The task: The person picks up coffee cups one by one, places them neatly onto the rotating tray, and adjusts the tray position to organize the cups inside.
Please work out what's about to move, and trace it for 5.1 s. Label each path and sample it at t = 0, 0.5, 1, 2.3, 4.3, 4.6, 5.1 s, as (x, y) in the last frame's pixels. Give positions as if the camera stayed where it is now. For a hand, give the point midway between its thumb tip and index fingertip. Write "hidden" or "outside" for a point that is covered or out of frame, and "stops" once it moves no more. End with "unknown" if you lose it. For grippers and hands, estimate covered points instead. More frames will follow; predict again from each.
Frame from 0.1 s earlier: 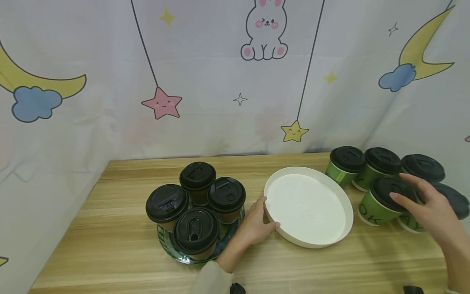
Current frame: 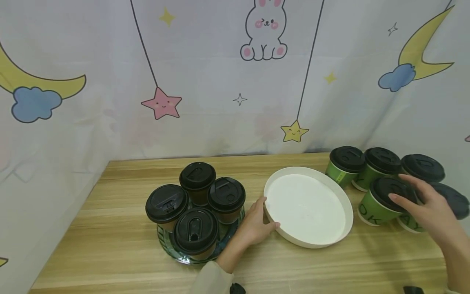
green coffee cup with black lid: (386, 202) (386, 201) (386, 201) (385, 202) (373, 192) (363, 190) (350, 189)
right hand: (388, 181) (386, 182) (386, 183) (386, 184) (376, 172) (365, 171) (351, 170)

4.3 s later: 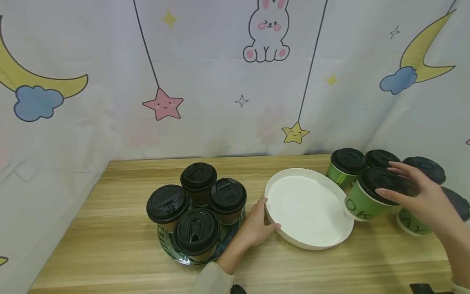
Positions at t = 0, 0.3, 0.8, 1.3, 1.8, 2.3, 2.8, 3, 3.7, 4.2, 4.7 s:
green coffee cup with black lid: (374, 194) (364, 193) (351, 191) (333, 192) (316, 195) (305, 195) (295, 196) (292, 196) (287, 193) stops
right hand: (377, 174) (366, 173) (353, 172) (335, 175) (316, 178) (304, 178) (292, 180) (290, 181) (284, 178) stops

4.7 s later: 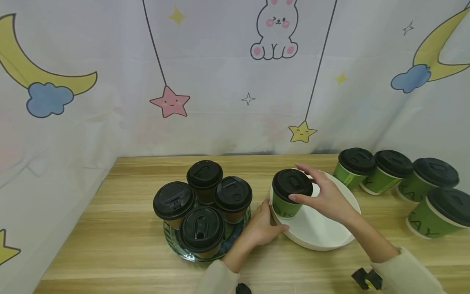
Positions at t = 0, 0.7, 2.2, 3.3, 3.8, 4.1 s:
green coffee cup with black lid: (291, 193) (291, 178) stops
right hand: (288, 179) (307, 179) (335, 187) (359, 185) (390, 181) (419, 182)

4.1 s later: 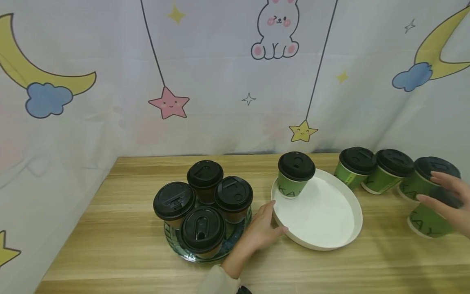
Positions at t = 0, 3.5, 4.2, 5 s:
green coffee cup with black lid: (442, 212) (426, 209) (408, 201) (385, 197)
right hand: (421, 181) (433, 183) (416, 177) (389, 175)

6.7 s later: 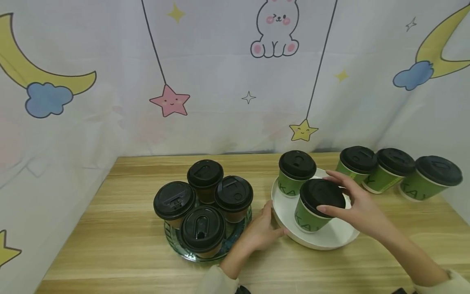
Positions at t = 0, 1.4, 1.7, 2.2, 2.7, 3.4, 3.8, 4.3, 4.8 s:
green coffee cup with black lid: (319, 205) (299, 202) (298, 202) (296, 201) (297, 197) (295, 195) (294, 194) (292, 193) (292, 186)
right hand: (317, 187) (296, 188) (295, 188) (296, 189) (301, 187) (306, 185) unknown

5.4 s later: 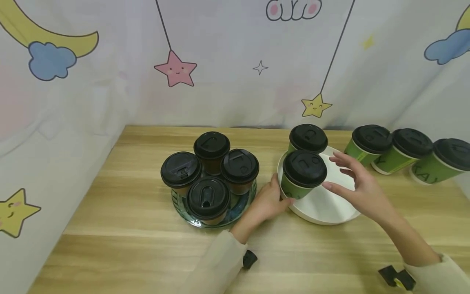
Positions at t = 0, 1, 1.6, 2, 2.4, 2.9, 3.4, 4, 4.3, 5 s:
right hand: (322, 168) (327, 169) (333, 170) (343, 169) (354, 167) (368, 159) (375, 152) (373, 141) (371, 138) (369, 133)

